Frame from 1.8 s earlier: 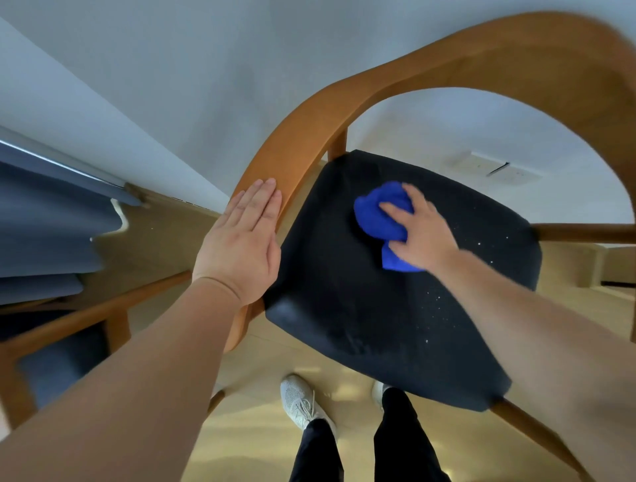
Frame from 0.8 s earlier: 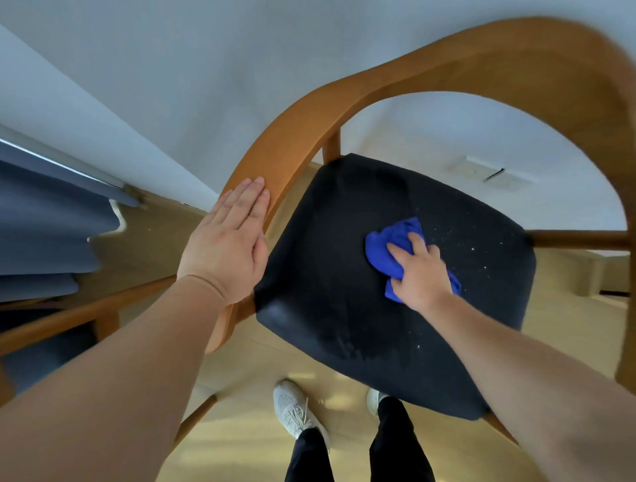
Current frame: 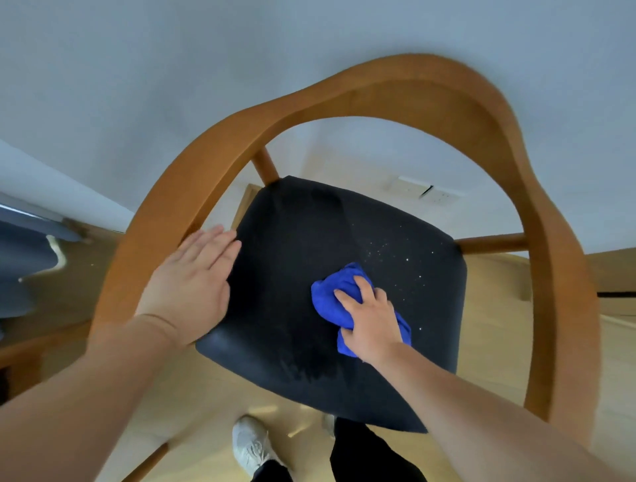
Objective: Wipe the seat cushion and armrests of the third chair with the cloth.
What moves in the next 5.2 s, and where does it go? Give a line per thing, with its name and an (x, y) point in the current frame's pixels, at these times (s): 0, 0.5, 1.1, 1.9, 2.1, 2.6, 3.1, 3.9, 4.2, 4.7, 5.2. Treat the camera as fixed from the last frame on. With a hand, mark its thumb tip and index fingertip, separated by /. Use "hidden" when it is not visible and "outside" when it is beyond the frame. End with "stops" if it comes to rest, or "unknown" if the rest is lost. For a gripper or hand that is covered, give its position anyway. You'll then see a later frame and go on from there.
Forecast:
blue cleaning cloth: (348, 306) (335, 208) (375, 303) (378, 224) (405, 278) (425, 295) (428, 239) (435, 319) (428, 354) (397, 425) (406, 331)
left hand: (219, 276)/(228, 242) (277, 311)/(289, 284) (284, 294)/(295, 271) (296, 283)/(307, 260) (300, 279)/(313, 256) (315, 284)/(331, 258) (330, 282)/(343, 257) (300, 322)/(319, 300) (294, 349)/(313, 323) (280, 368)/(302, 343) (284, 364)/(303, 338)
right hand: (344, 326)/(337, 290) (332, 216)/(326, 188) (370, 327)/(368, 294) (379, 238)/(374, 211) (401, 301)/(404, 273) (422, 304)/(427, 274) (428, 242)/(430, 227) (426, 330)/(435, 307) (414, 363)/(428, 337) (387, 445)/(404, 409) (399, 341)/(406, 306)

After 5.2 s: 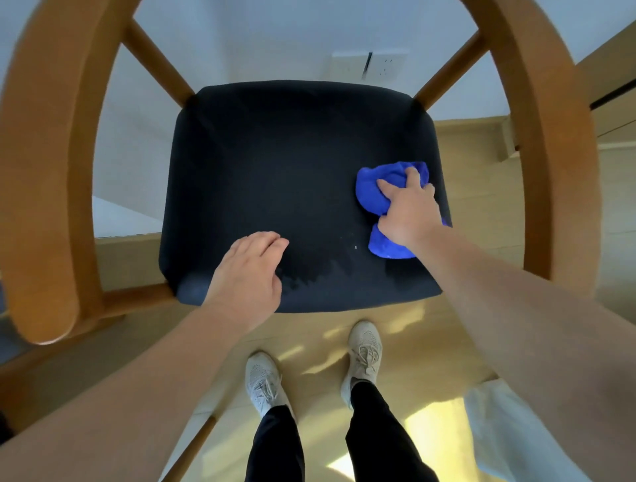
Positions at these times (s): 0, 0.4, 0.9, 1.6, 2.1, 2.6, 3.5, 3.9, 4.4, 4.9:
blue cleaning cloth: (390, 203) (386, 286) (381, 242) (358, 271) (342, 266) (327, 303) (267, 315) (10, 330) outside (18, 296)
left hand: (269, 272)/(281, 240) (255, 286)/(268, 254) (246, 303)/(258, 268) (231, 305)/(243, 271) (219, 319)/(230, 283) (200, 347)/(210, 304) (92, 435)/(97, 366) unknown
right hand: (386, 214)/(381, 178) (379, 316)/(368, 278) (385, 257)/(375, 216) (353, 298)/(342, 264) (351, 286)/(333, 248) (329, 334)/(310, 302) (283, 342)/(245, 305) (65, 374)/outside outside (112, 290)/outside

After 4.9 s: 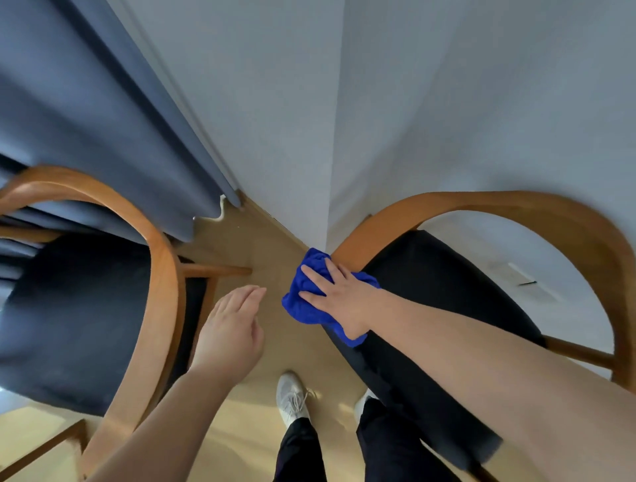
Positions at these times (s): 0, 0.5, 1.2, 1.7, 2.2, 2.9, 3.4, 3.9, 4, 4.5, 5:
blue cleaning cloth: (318, 294) (324, 285) (380, 228) (430, 208) (473, 207) (518, 213) (549, 223) (583, 246) (592, 258) (620, 323) (630, 369)
left hand: (252, 320)/(261, 289) (271, 297)/(279, 267) (325, 272)/(333, 244) (369, 249)/(376, 224) (401, 242)/(411, 218) (436, 247)/(444, 223) (451, 261)/(462, 239) (477, 264)/(490, 241) (485, 266)/(498, 243) (512, 280)/(527, 258) (514, 303)/(532, 280)
right hand: (346, 322)/(301, 289) (343, 314)/(313, 284) (389, 258)/(369, 222) (428, 237)/(420, 198) (467, 238)/(463, 200) (510, 244)/(506, 207) (541, 259)/(541, 219) (569, 280)/(575, 239) (577, 292)/(587, 249) (608, 342)/(620, 312) (616, 375)/outside

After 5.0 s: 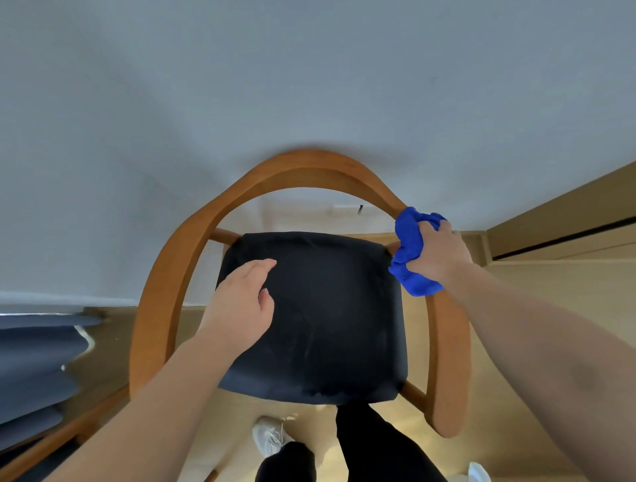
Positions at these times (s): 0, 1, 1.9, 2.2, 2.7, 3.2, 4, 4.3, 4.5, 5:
blue cleaning cloth: (413, 248) (442, 348) (389, 351) (361, 266) (332, 198) (251, 211) (300, 194) (244, 214) (226, 242) (173, 288)
left hand: (268, 288)/(272, 257) (277, 354)/(290, 323) (239, 343)/(253, 310) (208, 277)/(208, 240) (200, 270)/(192, 224) (190, 277)/(194, 223) (195, 273)/(194, 224) (190, 277)/(193, 224) (186, 275)/(194, 225) (146, 278)/(152, 247)
right hand: (407, 261)/(419, 238) (421, 366)/(458, 331) (383, 370)/(411, 332) (359, 271)/(378, 248) (323, 190)/(370, 197) (245, 219)/(268, 188) (290, 194)/(331, 178) (238, 226)/(257, 191) (227, 251)/(233, 210) (188, 302)/(175, 247)

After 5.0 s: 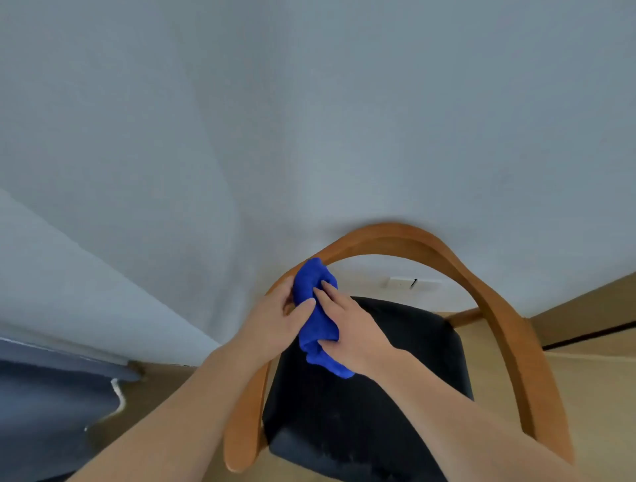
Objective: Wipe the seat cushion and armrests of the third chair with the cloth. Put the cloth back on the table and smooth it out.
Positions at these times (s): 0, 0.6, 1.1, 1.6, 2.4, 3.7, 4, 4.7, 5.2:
blue cleaning cloth: (318, 316) (265, 361) outside hidden hidden hidden hidden hidden hidden
left hand: (312, 301)/(317, 277) (199, 311)/(206, 290) unknown
right hand: (319, 334)/(312, 285) (263, 424)/(230, 272) unknown

